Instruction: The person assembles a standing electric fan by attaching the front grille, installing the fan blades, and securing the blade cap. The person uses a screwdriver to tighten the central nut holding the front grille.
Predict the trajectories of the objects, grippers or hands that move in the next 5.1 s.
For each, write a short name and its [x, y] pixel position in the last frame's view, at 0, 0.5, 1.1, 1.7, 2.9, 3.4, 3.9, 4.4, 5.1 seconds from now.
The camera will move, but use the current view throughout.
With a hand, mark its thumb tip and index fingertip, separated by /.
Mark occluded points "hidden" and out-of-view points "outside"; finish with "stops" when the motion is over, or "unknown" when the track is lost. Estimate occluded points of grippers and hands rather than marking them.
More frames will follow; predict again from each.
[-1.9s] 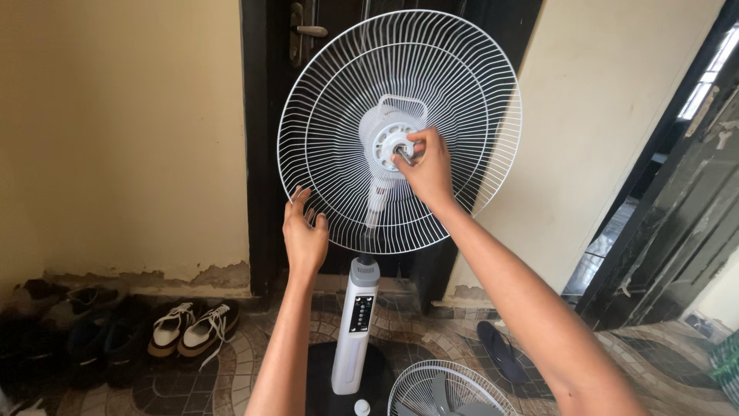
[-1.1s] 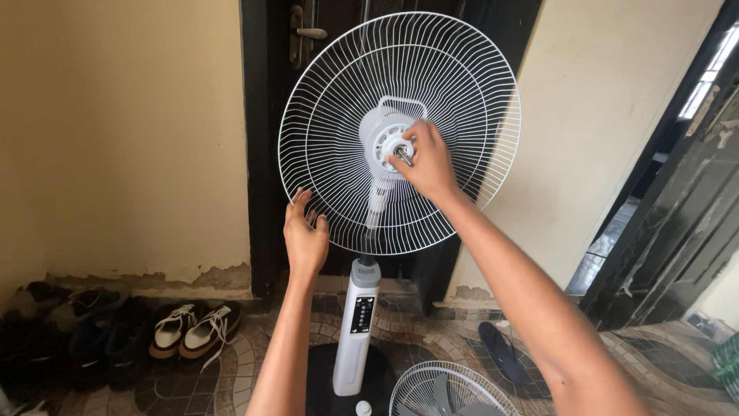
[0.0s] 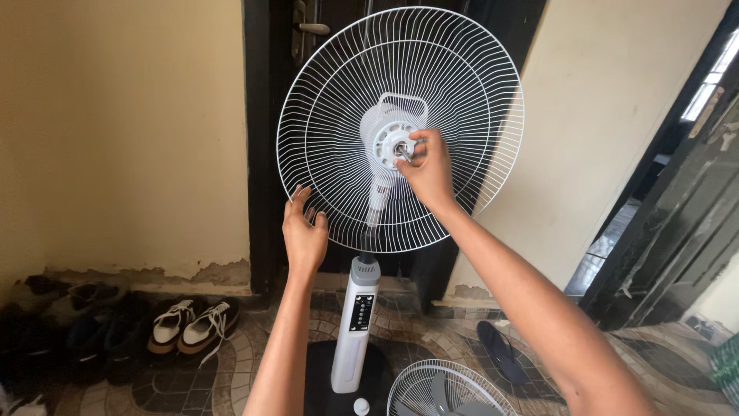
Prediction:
right hand: [395, 161]/[414, 136] [408, 169]/[385, 153] [390, 149]/[414, 143] [402, 170]/[383, 154] [409, 175]/[397, 145] [407, 168]/[391, 149] [391, 159]/[411, 140] [398, 172]/[414, 135] [408, 167]/[392, 148]

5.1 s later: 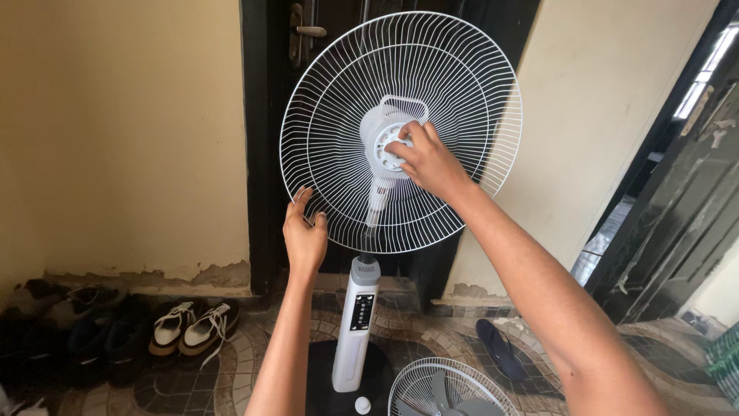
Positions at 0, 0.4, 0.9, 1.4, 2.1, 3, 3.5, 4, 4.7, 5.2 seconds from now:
left hand: [319, 217]/[308, 189] [318, 218]/[308, 190] [320, 216]/[308, 188] [320, 216]/[308, 190] [303, 217]/[299, 183] [307, 211]/[302, 183] [304, 212]/[297, 183] [301, 212]/[296, 182] [302, 213]/[296, 183] [305, 208]/[297, 181]
right hand: [404, 167]/[388, 149] [386, 160]/[406, 140] [390, 150]/[414, 145] [402, 172]/[388, 147] [402, 171]/[394, 146] [393, 167]/[400, 140] [393, 165]/[401, 140] [390, 160]/[406, 140] [387, 152]/[413, 144] [388, 173]/[427, 139]

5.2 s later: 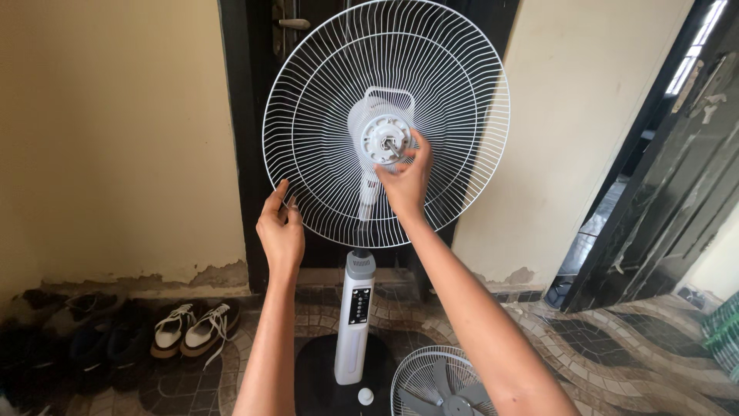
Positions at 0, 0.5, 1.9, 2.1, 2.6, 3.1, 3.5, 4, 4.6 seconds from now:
white wire rear fan grille: [386, 124] [388, 125] [387, 126] [385, 126] [384, 128] [382, 127] [385, 129] [385, 125] [368, 130]
left hand: [292, 208]/[282, 182] [294, 208]/[284, 182] [288, 216]/[293, 190] [290, 215]/[291, 189] [289, 214]/[289, 186] [290, 215]/[288, 186] [291, 215]/[288, 187] [273, 207]/[270, 186] [279, 206]/[274, 176]
right hand: [376, 168]/[414, 131] [380, 167]/[403, 128] [373, 150]/[392, 131] [371, 143]/[392, 131] [371, 142]/[397, 134] [372, 141]/[397, 135] [374, 166]/[405, 132] [467, 201]/[498, 180] [449, 210]/[450, 191]

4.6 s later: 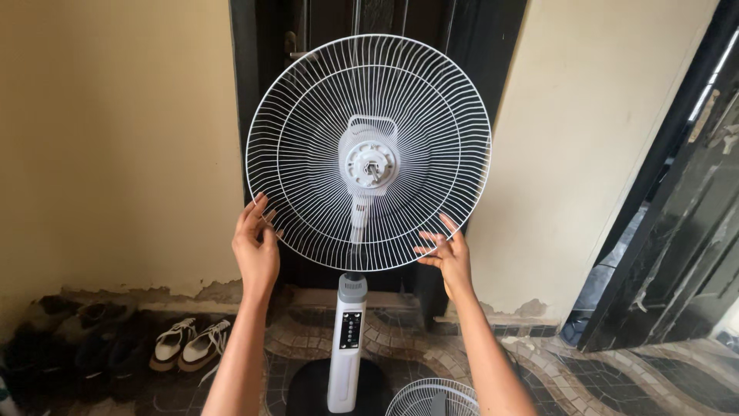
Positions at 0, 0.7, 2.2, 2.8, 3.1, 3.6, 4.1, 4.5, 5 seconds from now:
grey five-blade fan propeller: [441, 406] [441, 406] [441, 406] outside outside [496, 346] [556, 280] [539, 250] [440, 260]
left hand: [267, 225]/[264, 196] [272, 223]/[267, 193] [426, 364]/[440, 356] [429, 388]/[436, 387] [429, 387]/[436, 387] [447, 373]/[455, 374] [456, 310]/[456, 307] [458, 287]/[445, 252] [432, 275]/[426, 264]
right hand: [440, 235]/[443, 216] [456, 232]/[473, 210] [478, 343]/[486, 325] outside outside [506, 386]/[506, 377] [557, 306]/[560, 300] [542, 269]/[543, 267] [462, 264]/[462, 261]

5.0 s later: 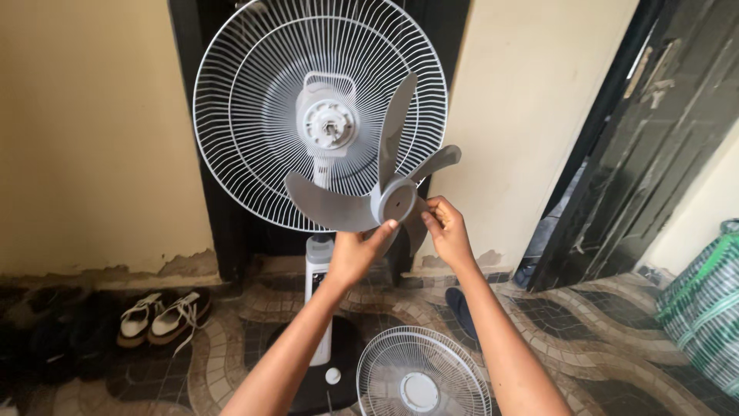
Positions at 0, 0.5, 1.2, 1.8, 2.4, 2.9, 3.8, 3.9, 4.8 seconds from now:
grey five-blade fan propeller: [396, 201] [362, 213] [360, 227] [341, 183] [316, 139] [318, 134] [322, 150] [322, 163] [331, 275]
left hand: [393, 222]/[387, 213] [358, 230]/[355, 225] [352, 239]/[349, 231] [331, 205]/[326, 199] [303, 175]/[292, 166] [318, 193]/[301, 157] [321, 184]/[303, 165] [321, 190]/[301, 176] [323, 247]/[310, 224]
right hand: [422, 213]/[421, 210] [387, 221]/[387, 213] [387, 232]/[382, 219] [374, 203]/[371, 182] [367, 175]/[359, 157] [369, 171]/[361, 154] [361, 184]/[375, 174] [359, 194]/[374, 177] [355, 245]/[357, 253]

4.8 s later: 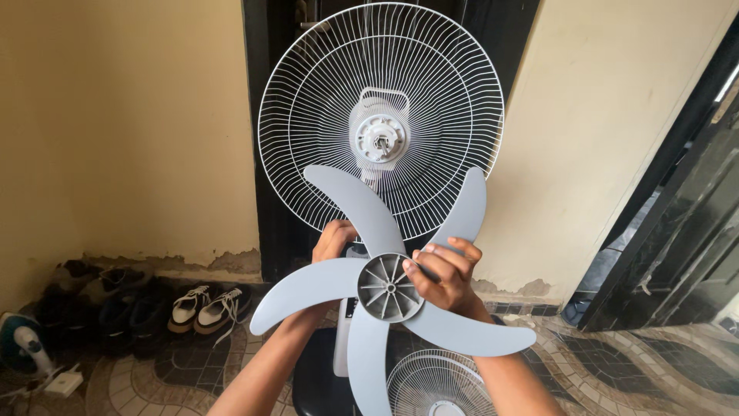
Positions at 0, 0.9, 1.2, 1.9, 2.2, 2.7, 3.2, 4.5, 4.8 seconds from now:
grey five-blade fan propeller: [390, 288] [404, 262] [405, 262] [405, 233] [420, 239] [422, 228] [413, 179] [389, 154] [389, 151]
left hand: [373, 258]/[362, 234] [401, 272]/[393, 251] [407, 266]/[396, 261] [396, 230]/[396, 225] [406, 238]/[407, 232] [381, 219]/[366, 177] [262, 161]/[279, 154] [297, 181]/[294, 163] [303, 181]/[274, 160]
right hand: [405, 259]/[407, 268] [421, 246]/[421, 247] [420, 246]/[420, 246] [429, 233]/[461, 178] [409, 294]/[444, 197] [405, 270]/[448, 188] [397, 213]/[420, 151] [371, 187]/[385, 127] [373, 184]/[381, 124]

